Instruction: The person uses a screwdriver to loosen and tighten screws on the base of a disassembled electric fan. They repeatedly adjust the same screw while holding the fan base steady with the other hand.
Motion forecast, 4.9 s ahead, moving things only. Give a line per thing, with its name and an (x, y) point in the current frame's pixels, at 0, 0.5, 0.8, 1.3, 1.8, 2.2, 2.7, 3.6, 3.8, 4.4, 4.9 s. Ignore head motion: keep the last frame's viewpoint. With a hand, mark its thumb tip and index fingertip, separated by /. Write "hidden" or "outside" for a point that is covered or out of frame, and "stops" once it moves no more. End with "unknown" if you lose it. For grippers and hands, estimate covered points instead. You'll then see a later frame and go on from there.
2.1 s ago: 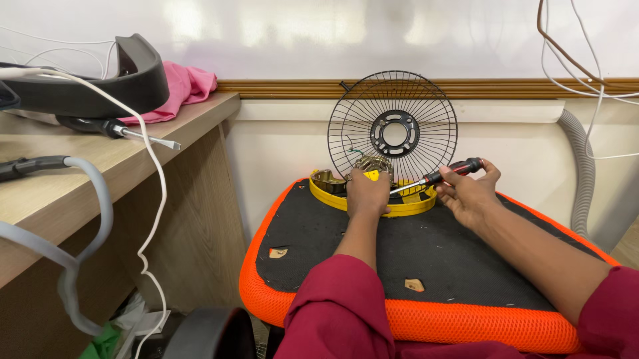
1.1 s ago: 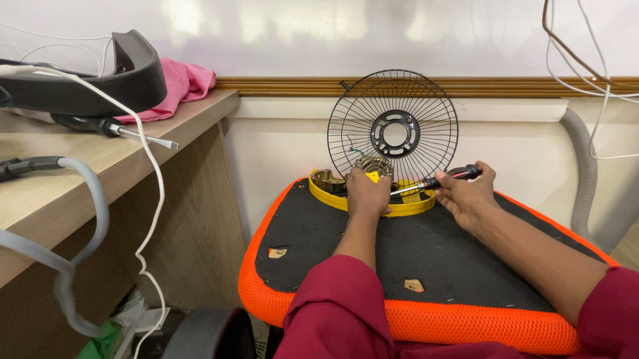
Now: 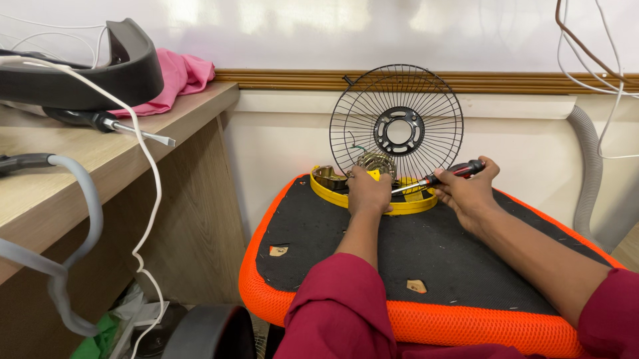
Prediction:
red and black screwdriver: (441, 176) (440, 183) (442, 176) (442, 179) (437, 186) (438, 190) (439, 182) (452, 177) (452, 178) (450, 161) (447, 143)
yellow plastic fan base piece: (373, 177) (375, 177) (373, 177) (373, 178) (375, 178) (375, 179) (374, 178) (395, 182) (390, 186) (393, 190) (410, 187)
left hand: (385, 175)/(365, 175) (386, 177)/(364, 174) (384, 175)/(361, 175) (385, 175)/(362, 176) (386, 176)/(362, 177) (388, 177)/(357, 173) (386, 174)/(358, 173) (398, 168)/(390, 170) (385, 174)/(373, 181) (381, 185)/(362, 176) (398, 188)/(398, 182)
right hand: (438, 176)/(479, 159) (444, 179)/(481, 168) (442, 173)/(477, 162) (440, 173)/(472, 165) (440, 180)/(477, 172) (440, 182)/(441, 183) (438, 174)/(463, 172) (484, 169)/(481, 172) (476, 166)/(474, 168) (462, 148)/(497, 131) (450, 132)/(486, 102)

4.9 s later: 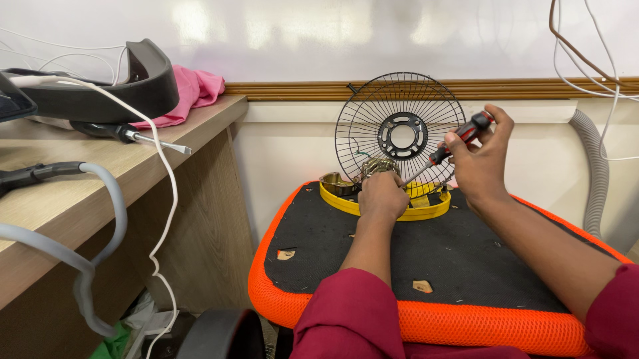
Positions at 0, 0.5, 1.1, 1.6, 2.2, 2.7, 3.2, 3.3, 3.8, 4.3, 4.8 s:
red and black screwdriver: (448, 148) (422, 134) (418, 138) (433, 141) (429, 146) (435, 149) (435, 148) (435, 148) (430, 146) (423, 147) (422, 146)
left hand: (402, 193)/(402, 187) (397, 192)/(403, 183) (406, 198)/(408, 186) (407, 196)/(407, 187) (413, 191)/(409, 191) (417, 201)/(409, 198) stops
right hand: (450, 137)/(485, 107) (417, 121)/(439, 81) (415, 124)/(433, 82) (430, 151)/(451, 118) (419, 170)/(413, 167) (418, 176)/(418, 176) (415, 180)/(415, 182) (412, 180)/(417, 183) (415, 180)/(412, 181) (412, 178)/(406, 179) (414, 176)/(409, 175)

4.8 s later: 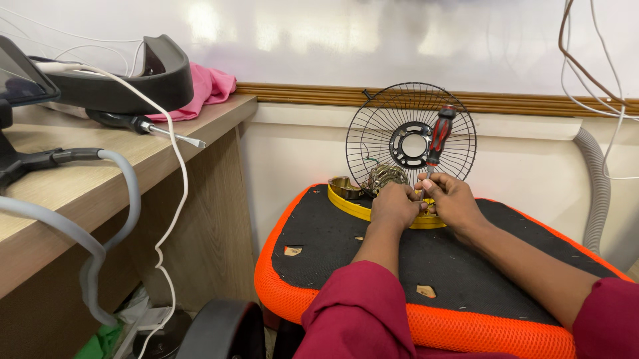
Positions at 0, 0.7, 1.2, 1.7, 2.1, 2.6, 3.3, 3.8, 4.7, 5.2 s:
red and black screwdriver: (435, 153) (441, 153) (443, 156) (451, 156) (445, 154) (454, 157) stops

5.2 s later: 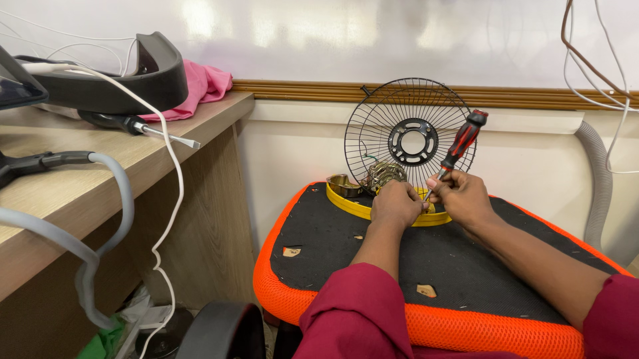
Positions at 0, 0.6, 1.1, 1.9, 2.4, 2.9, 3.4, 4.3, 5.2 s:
right hand: (429, 181)/(430, 184) (428, 184)/(432, 180) (430, 180)/(429, 178) (430, 182)/(433, 178) (426, 185)/(430, 176) (427, 184)/(427, 173) (433, 183)/(429, 173) (431, 182)/(439, 169) (427, 180)/(429, 182)

